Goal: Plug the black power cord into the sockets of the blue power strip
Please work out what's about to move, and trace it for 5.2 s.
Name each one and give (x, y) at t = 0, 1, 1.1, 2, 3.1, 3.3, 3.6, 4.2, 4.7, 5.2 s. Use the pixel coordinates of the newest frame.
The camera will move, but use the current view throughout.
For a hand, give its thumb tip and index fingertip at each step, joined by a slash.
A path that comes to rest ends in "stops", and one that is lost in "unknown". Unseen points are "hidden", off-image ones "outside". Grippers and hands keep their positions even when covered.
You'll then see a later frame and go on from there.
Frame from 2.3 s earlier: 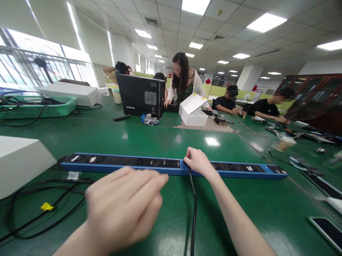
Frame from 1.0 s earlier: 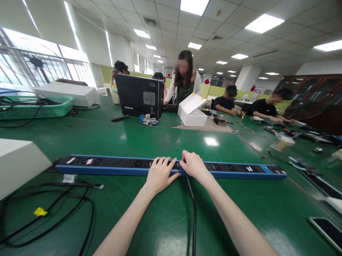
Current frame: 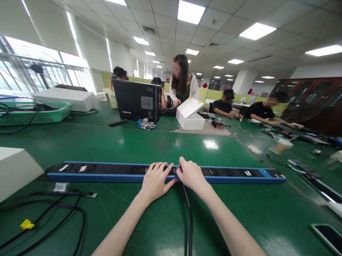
black power cord: (190, 210) (188, 199) (188, 199) (190, 205) (190, 206) (190, 206) (190, 207) (190, 207) (190, 206) (190, 210)

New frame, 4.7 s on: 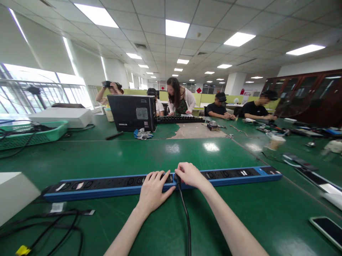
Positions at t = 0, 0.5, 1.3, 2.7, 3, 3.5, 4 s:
black power cord: (186, 212) (187, 216) (231, 205) (223, 217) (223, 217) (223, 217) (226, 219)
left hand: (173, 186)/(172, 171) (172, 186)/(172, 172) (174, 186)/(172, 171) (199, 184)/(194, 170) stops
right hand: (177, 171)/(179, 174) (177, 173)/(178, 171) (212, 161)/(214, 163) (203, 171)/(204, 171) stops

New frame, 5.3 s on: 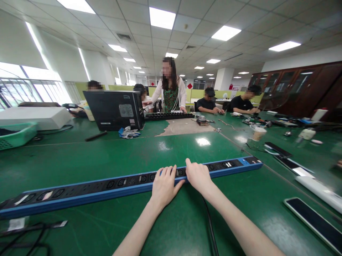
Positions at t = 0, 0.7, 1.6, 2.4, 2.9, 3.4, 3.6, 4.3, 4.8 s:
black power cord: (209, 217) (208, 214) (237, 193) (206, 175) (169, 190) (171, 187) (171, 187) (174, 189) (178, 189)
left hand: (183, 180)/(178, 166) (183, 180)/(177, 166) (183, 179)/(178, 166) (211, 174)/(215, 178) (175, 165)/(177, 163) (180, 182)/(178, 168) stops
right hand: (189, 167)/(188, 165) (189, 166)/(190, 165) (220, 149)/(218, 148) (219, 147)/(214, 146) (210, 157)/(213, 159) (209, 157)/(213, 159) (209, 156)/(213, 159) (204, 158)/(209, 160) (204, 158)/(209, 160)

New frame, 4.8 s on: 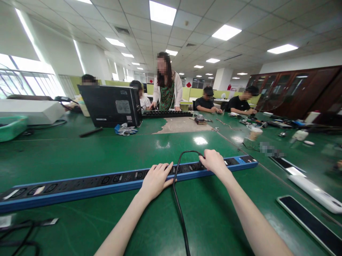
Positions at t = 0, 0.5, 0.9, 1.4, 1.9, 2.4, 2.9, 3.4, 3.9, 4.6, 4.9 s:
black power cord: (174, 186) (174, 186) (174, 186) (175, 186) (173, 187) (174, 187) (173, 187) (173, 186) (174, 187) (173, 186) (179, 181)
right hand: (201, 156)/(206, 158) (201, 156)/(206, 160) (201, 156)/(206, 159) (201, 158)/(204, 161) (198, 159)/(202, 161) (198, 159)/(203, 161) (198, 159)/(202, 161) (198, 159)/(203, 161) (198, 158)/(203, 161) (199, 159)/(204, 162) (209, 148)/(215, 152)

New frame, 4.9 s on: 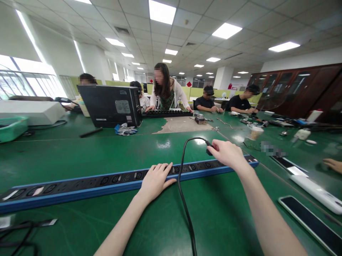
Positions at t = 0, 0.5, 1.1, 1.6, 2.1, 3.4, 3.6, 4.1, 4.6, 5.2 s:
black power cord: (178, 181) (184, 185) (190, 190) (211, 202) (211, 202) (211, 201) (212, 201) (212, 201) (214, 201) (217, 201)
right hand: (209, 148)/(215, 152) (217, 156)/(221, 158) (218, 154)/(219, 155) (222, 162)/(223, 160) (220, 162)/(221, 160) (217, 161)/(220, 160) stops

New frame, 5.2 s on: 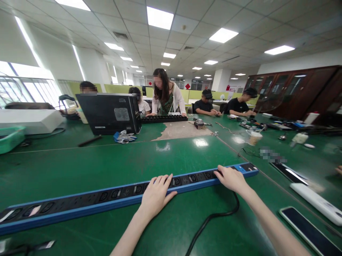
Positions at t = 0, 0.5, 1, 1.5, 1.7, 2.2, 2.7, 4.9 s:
black power cord: (218, 215) (215, 214) (216, 215) (234, 210) (238, 208) (243, 212) (242, 212) (242, 207)
right hand: (216, 172)/(220, 173) (216, 171)/(220, 173) (217, 169)/(222, 173) (237, 166)/(241, 172) (240, 164)/(245, 168) (237, 166)/(242, 167) (235, 168)/(241, 168) (239, 160)/(245, 162)

